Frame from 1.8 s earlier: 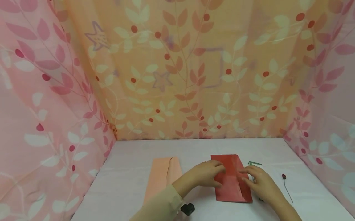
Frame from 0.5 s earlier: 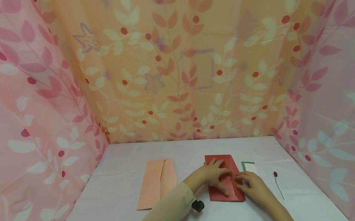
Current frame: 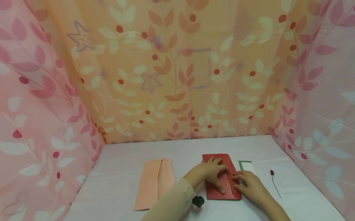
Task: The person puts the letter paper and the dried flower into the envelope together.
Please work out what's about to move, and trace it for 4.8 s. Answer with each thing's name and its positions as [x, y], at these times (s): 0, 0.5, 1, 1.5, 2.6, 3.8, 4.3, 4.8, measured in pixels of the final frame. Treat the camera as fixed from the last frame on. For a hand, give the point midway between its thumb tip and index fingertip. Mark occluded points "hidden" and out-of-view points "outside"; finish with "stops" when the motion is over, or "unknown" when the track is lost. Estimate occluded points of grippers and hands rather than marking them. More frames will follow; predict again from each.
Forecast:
left hand: [229, 183] [224, 181] stops
right hand: [233, 184] [232, 183] [233, 183] [232, 183] [245, 177] [254, 185] stops

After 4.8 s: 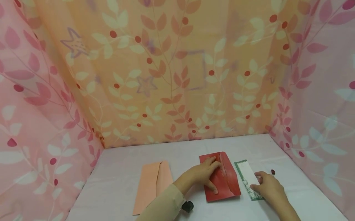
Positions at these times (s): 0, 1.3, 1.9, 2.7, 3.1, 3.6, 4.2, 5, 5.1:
folded white letter paper with green border: [248, 179] [250, 183] [254, 174] [236, 169] [232, 170] [230, 173] [228, 174] stops
right hand: [254, 183] [256, 183] [260, 174] [242, 169] [238, 171] [235, 173] [231, 172] [228, 172] [227, 172]

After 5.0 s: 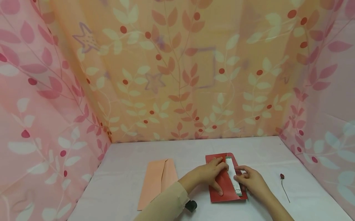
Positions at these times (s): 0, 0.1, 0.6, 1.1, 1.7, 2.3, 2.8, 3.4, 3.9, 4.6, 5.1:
right hand: [234, 174] [234, 174] [232, 175] [231, 176] [232, 178] [229, 180] [231, 180] [272, 174] [285, 182] [281, 186] [282, 186]

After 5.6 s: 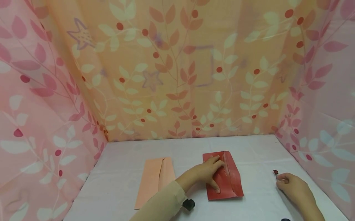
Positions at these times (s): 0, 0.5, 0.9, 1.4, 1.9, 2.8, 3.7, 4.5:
dried red flower with thin stem: [278, 182] [277, 178] [271, 176] [258, 172] [246, 173] [233, 169] [225, 167] [224, 167]
right hand: [279, 183] [277, 177] [272, 175] [258, 172] [246, 172] [233, 169] [224, 172] [221, 173]

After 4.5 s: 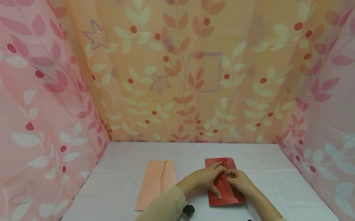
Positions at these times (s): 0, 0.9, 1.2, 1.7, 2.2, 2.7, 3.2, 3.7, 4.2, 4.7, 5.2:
right hand: [224, 178] [222, 181] [222, 182] [223, 181] [227, 180] [234, 184] [235, 187] [235, 189] stops

